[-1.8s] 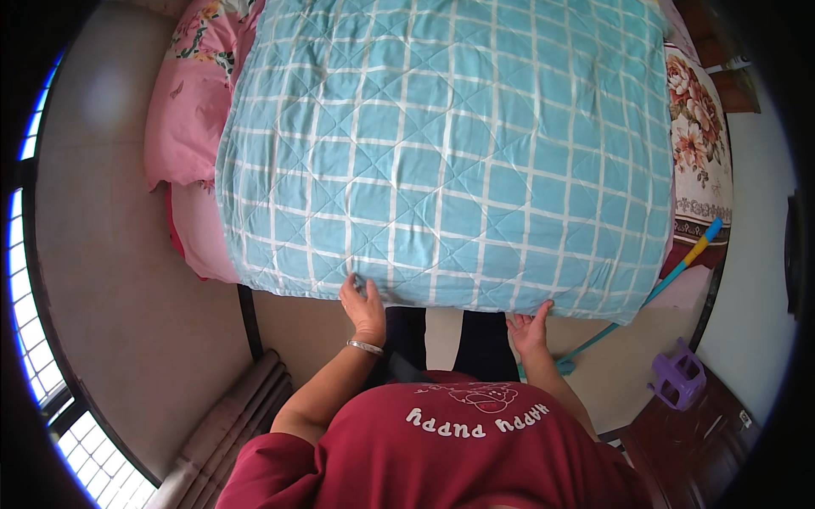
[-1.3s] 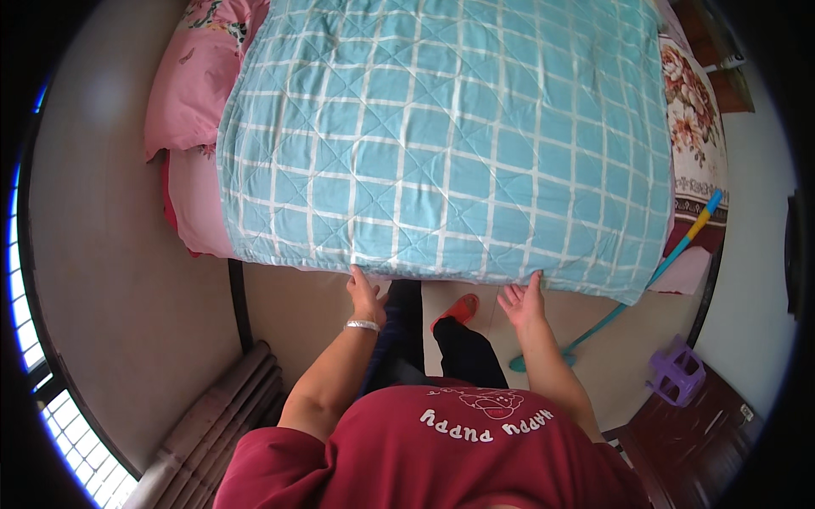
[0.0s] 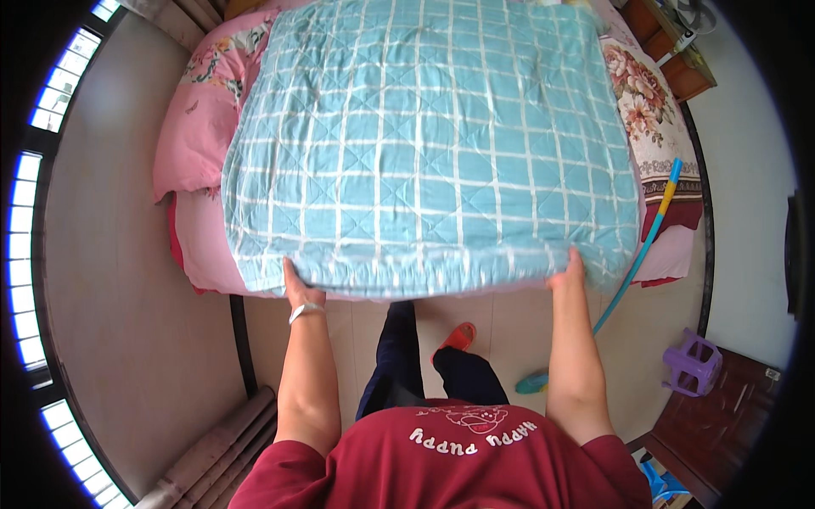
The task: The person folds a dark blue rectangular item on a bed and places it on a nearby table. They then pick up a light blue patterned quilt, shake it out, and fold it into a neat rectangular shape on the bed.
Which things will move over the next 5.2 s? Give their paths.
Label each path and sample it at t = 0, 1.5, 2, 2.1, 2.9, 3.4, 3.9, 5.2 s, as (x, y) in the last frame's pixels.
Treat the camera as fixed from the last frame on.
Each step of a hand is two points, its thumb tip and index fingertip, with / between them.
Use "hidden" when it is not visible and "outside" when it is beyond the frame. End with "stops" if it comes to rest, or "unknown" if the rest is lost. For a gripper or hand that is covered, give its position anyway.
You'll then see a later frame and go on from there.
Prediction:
light blue checked quilt: (430, 150) (450, 95) (458, 89) (457, 92) (439, 160) (439, 160) (439, 160) (435, 148)
left hand: (285, 255)/(299, 250) (236, 147)/(204, 151) (291, 54)/(262, 54) (303, 34)/(275, 32) (460, 70)/(458, 55) (460, 71)/(459, 55) (462, 75)/(461, 57) (305, 118)/(287, 119)
right hand: (572, 241)/(562, 246) (621, 154)/(635, 154) (598, 105)/(618, 99) (591, 83)/(610, 78) (540, 91)/(547, 77) (558, 112)/(569, 97) (462, 105)/(465, 86) (530, 161)/(522, 148)

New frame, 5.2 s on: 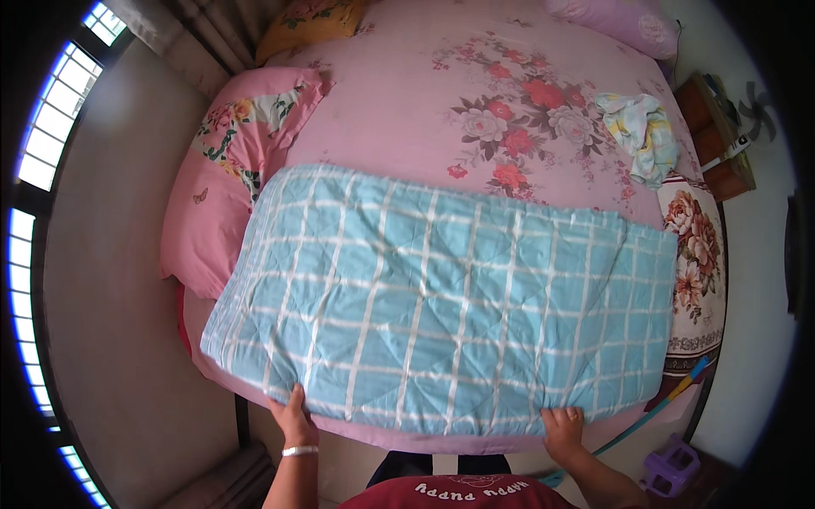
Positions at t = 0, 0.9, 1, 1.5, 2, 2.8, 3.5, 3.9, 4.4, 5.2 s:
light blue checked quilt: (446, 305) (453, 336) stops
left hand: (299, 386)/(277, 374) (426, 276)/(419, 248) (422, 277)/(413, 250) (410, 274)/(401, 248) (401, 270)/(389, 243) (506, 336)/(511, 307) (446, 338)/(439, 308) (321, 321)/(301, 306) outside (519, 407)/(534, 376)
right hand: (548, 427)/(543, 415) (638, 293)/(655, 281) (639, 297)/(657, 284) (633, 294)/(652, 277) (646, 305)/(666, 293) (621, 379)/(641, 368) (532, 381)/(544, 355) (490, 359)/(498, 334) (485, 358)/(493, 332) (508, 325)/(515, 295)

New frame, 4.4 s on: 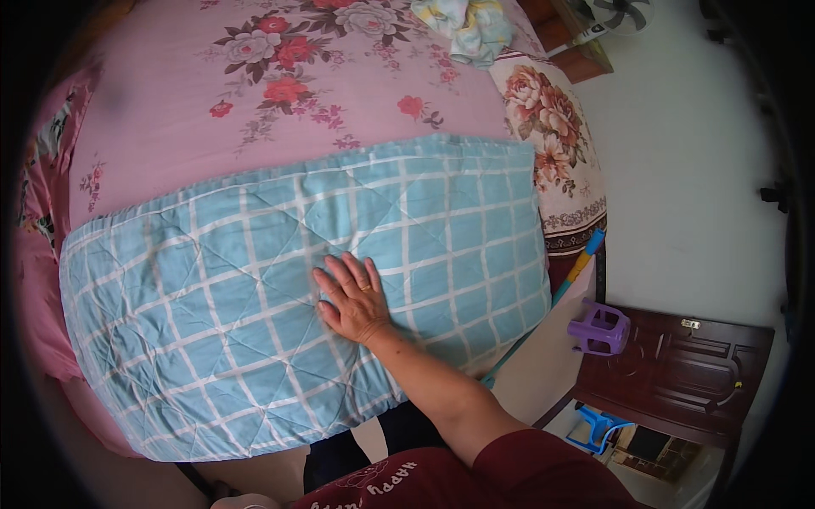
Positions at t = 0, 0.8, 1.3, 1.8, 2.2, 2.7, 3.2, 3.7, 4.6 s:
light blue checked quilt: (312, 290) (312, 290) (312, 290) (312, 290) (312, 290) (312, 290) (312, 290) (312, 290) (310, 269)
right hand: (324, 303)/(317, 271) (333, 256)/(328, 219) (451, 282)/(460, 251) (488, 283)/(501, 255) (399, 359)/(397, 328) (378, 359)/(381, 326) (319, 351)/(312, 316) (306, 333)/(296, 302) (520, 336)/(503, 334)

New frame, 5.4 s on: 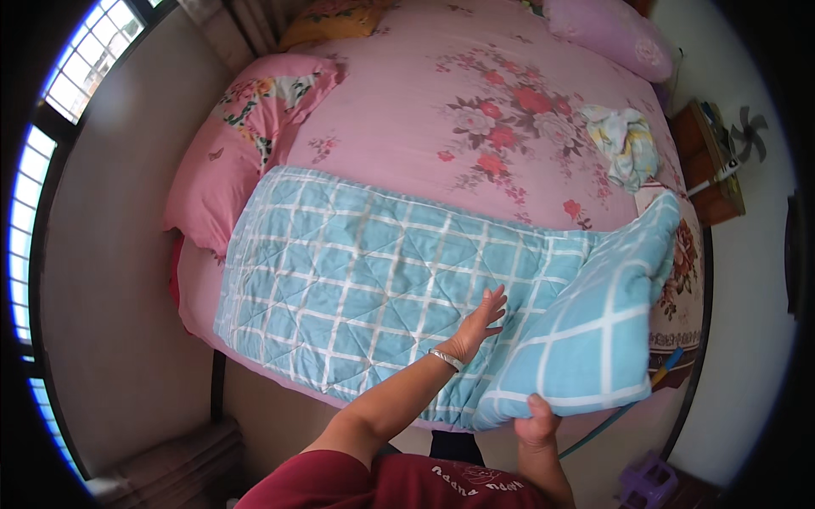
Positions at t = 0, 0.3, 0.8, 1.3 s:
light blue checked quilt: (446, 299) (370, 267) (322, 262) (300, 270)
left hand: (487, 288)/(499, 289) (347, 227)/(400, 217) (207, 279)/(240, 261) (249, 287)/(235, 257)
right hand: (530, 402)/(551, 362) (356, 372)/(360, 331) (250, 376)/(247, 351) (294, 305)/(294, 274)

